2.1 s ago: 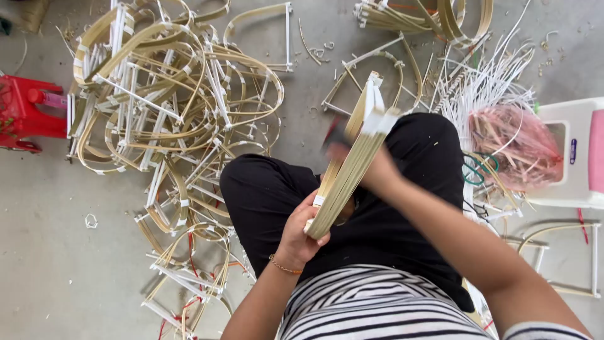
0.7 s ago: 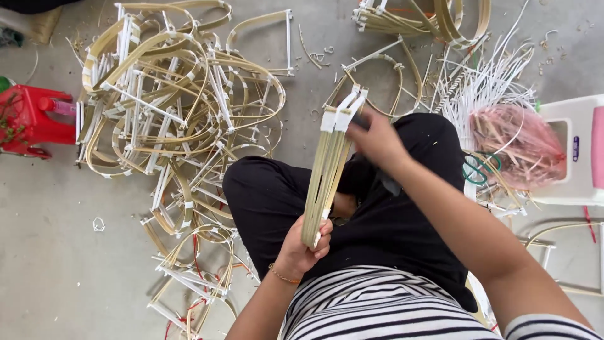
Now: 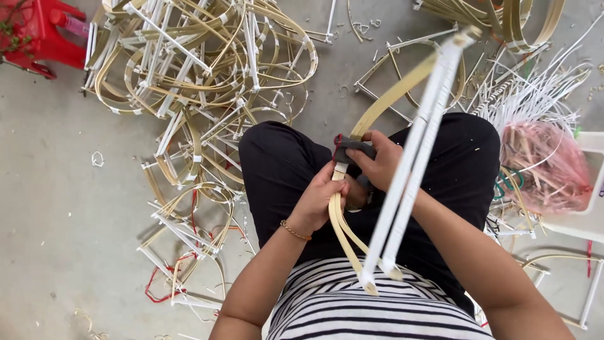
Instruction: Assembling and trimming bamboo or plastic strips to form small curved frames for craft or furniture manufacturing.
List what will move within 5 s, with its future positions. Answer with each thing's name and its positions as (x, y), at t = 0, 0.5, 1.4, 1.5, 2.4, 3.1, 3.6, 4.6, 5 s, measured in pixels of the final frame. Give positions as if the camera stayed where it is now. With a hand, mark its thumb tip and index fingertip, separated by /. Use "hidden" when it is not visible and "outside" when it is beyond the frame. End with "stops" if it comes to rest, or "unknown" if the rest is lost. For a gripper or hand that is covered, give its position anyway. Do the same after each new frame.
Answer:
U-shaped bamboo frame with white crossbar: (392, 161) (360, 148) (357, 191) (415, 191) (376, 184) (375, 173) (391, 185) (376, 152) (398, 170)
small dark gray and red hand tool: (351, 149) (339, 139) (353, 139) (430, 140) (512, 180) (512, 180) (512, 180) (512, 180) hidden
left hand: (344, 181)/(351, 164) (347, 175)/(353, 156) (345, 174)/(352, 181) (345, 168)/(355, 150) (349, 187)/(348, 152) (337, 167)/(337, 150) (377, 172)/(368, 131) (338, 160)/(339, 146) (364, 213)/(358, 187)
right hand: (349, 153)/(353, 144) (347, 147)/(353, 150) (367, 147)/(368, 142) (432, 131)/(426, 128) (397, 186)/(397, 149) (399, 164)/(406, 139) (427, 177)/(407, 159) (440, 152)/(433, 134) (491, 130)/(448, 135)

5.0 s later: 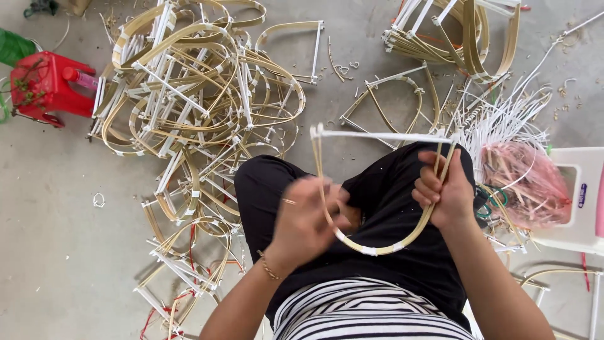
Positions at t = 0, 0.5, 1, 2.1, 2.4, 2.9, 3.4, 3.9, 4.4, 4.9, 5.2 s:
U-shaped bamboo frame with white crossbar: (379, 189) (367, 199) (216, 94) hidden hidden hidden hidden hidden hidden hidden hidden
U-shaped bamboo frame with white crossbar: (404, 100) (404, 100) (404, 100) (397, 104) (376, 73) (341, 137) (355, 183) (360, 184) (363, 172) (401, 197) (405, 197)
left hand: (350, 229)/(343, 205) (309, 171)/(309, 159) (179, 135)/(197, 139) (281, 177)/(265, 157) (286, 178)/(270, 159) (298, 140)/(302, 113) (356, 168)/(351, 137) (349, 165)/(345, 157) (327, 149)/(328, 143) (383, 178)/(385, 153) (383, 185)/(387, 167)
right hand: (459, 152)/(422, 157) (452, 168)/(431, 192) (443, 154)/(423, 152) (367, 126)/(375, 126) (370, 88)/(367, 78) (402, 137)/(385, 114) (393, 156)/(383, 142) (386, 164)/(379, 157) (387, 163)/(399, 137) (436, 182)/(418, 168) (411, 192)/(407, 175)

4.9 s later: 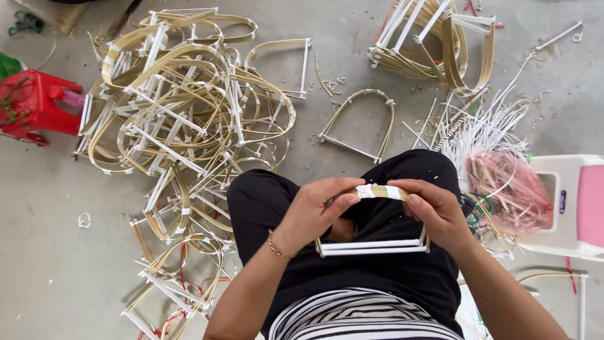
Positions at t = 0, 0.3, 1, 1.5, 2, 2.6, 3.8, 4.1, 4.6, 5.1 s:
U-shaped bamboo frame with white crossbar: (374, 217) (378, 217) (357, 148) (352, 203) (349, 210) (334, 212) (321, 222) (291, 233) (283, 275) (277, 279)
red-handled pruning shears: hidden hidden hidden hidden hidden hidden (433, 231) (473, 235) (436, 228) (476, 230)
left hand: (355, 200)/(357, 175) (358, 205)/(362, 187) (332, 220)/(335, 203) (307, 185)/(288, 167) (292, 179)/(287, 174) (279, 171)/(278, 163) (333, 200)/(342, 203) (330, 205)/(339, 202) (321, 213)/(331, 224) (333, 215)/(345, 211)
right hand: (410, 199)/(394, 185) (386, 210)/(382, 193) (446, 162)/(423, 153) (432, 176)/(413, 198) (418, 210)/(401, 216) (389, 245)/(373, 249) (439, 238)/(442, 233) (489, 247)/(490, 238) (430, 263)/(458, 215) (465, 263)/(441, 234)

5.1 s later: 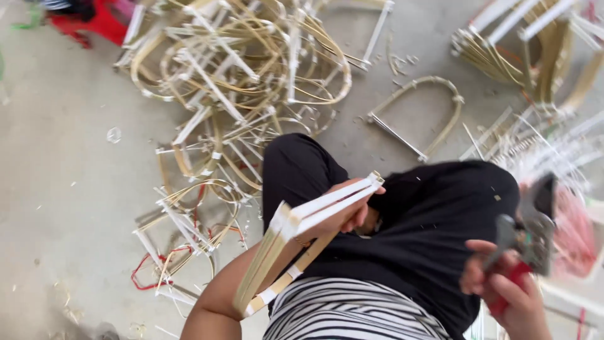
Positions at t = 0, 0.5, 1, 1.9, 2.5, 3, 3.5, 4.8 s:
U-shaped bamboo frame with white crossbar: (297, 241) (407, 295) (393, 297) (413, 294) (376, 210) (343, 287) (368, 285) (431, 294)
red-handled pruning shears: (517, 250) (414, 257) (457, 250) (433, 247) (421, 190) (431, 194) (468, 230) (454, 255)
left hand: (368, 194)/(380, 193) (392, 228)/(401, 221) (393, 228)/(411, 206) (412, 224)/(421, 224) (304, 160)/(304, 131) (371, 214)/(371, 220) (375, 209)/(376, 215) (422, 223)/(406, 233)
right hand: (493, 281)/(473, 244) (427, 284)/(432, 271) (441, 292)/(441, 247) (433, 278)/(432, 245) (394, 223)/(394, 197) (417, 238)/(414, 199) (452, 273)/(452, 238) (453, 299)/(453, 237)

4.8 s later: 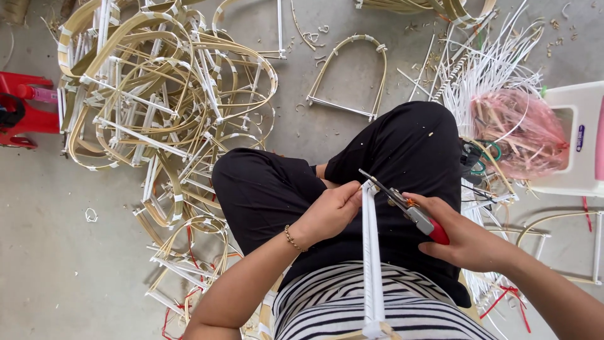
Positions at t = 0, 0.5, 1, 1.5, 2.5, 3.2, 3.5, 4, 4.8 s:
U-shaped bamboo frame with white crossbar: (340, 279) (325, 257) (124, 89) stops
U-shaped bamboo frame with white crossbar: (349, 77) (349, 77) (349, 77) (349, 77) (337, 65) (347, 174) (342, 179) (349, 200) (301, 219)
red-handled pruning shears: (408, 208) (417, 181) hidden hidden hidden hidden hidden hidden hidden
left hand: (365, 192)/(356, 206) (360, 182)/(360, 192) (227, 167)/(207, 160) (274, 181)/(256, 164) (282, 163)/(266, 152) (288, 142)/(289, 126) (282, 145)/(284, 137) (274, 152)/(286, 148) (337, 202)/(350, 172)
right hand: (419, 250)/(402, 191) (417, 206)/(422, 191) (449, 162)/(458, 148) (445, 72)/(454, 63) (333, 107)/(330, 92) (418, 112)/(398, 99) (413, 164)/(399, 150) (416, 207)/(412, 203) (382, 187)/(378, 208)

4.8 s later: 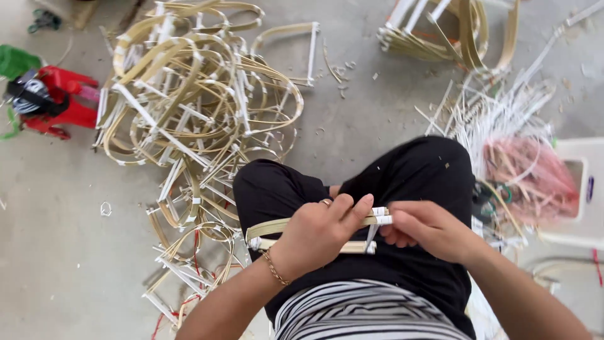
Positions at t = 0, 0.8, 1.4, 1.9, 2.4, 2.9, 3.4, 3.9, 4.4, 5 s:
U-shaped bamboo frame with white crossbar: (316, 234) (321, 251) (309, 266) (283, 273) (318, 223) (287, 221) (288, 233) (343, 273) (369, 290) (376, 289)
red-handled pruning shears: hidden hidden hidden hidden hidden (527, 217) (538, 241) (475, 226) (446, 248) (431, 236)
left hand: (352, 222)/(366, 195) (383, 266)/(375, 255) (386, 262)/(377, 254) (323, 174)/(330, 145) (284, 138)/(291, 154) (310, 177)/(319, 172) (319, 186)/(330, 184) (376, 202)/(389, 194) (396, 215)/(410, 214) (397, 217)/(408, 217)
right hand: (395, 214)/(389, 234) (402, 251)/(412, 274) (407, 239)/(401, 242) (454, 203)/(460, 189) unknown

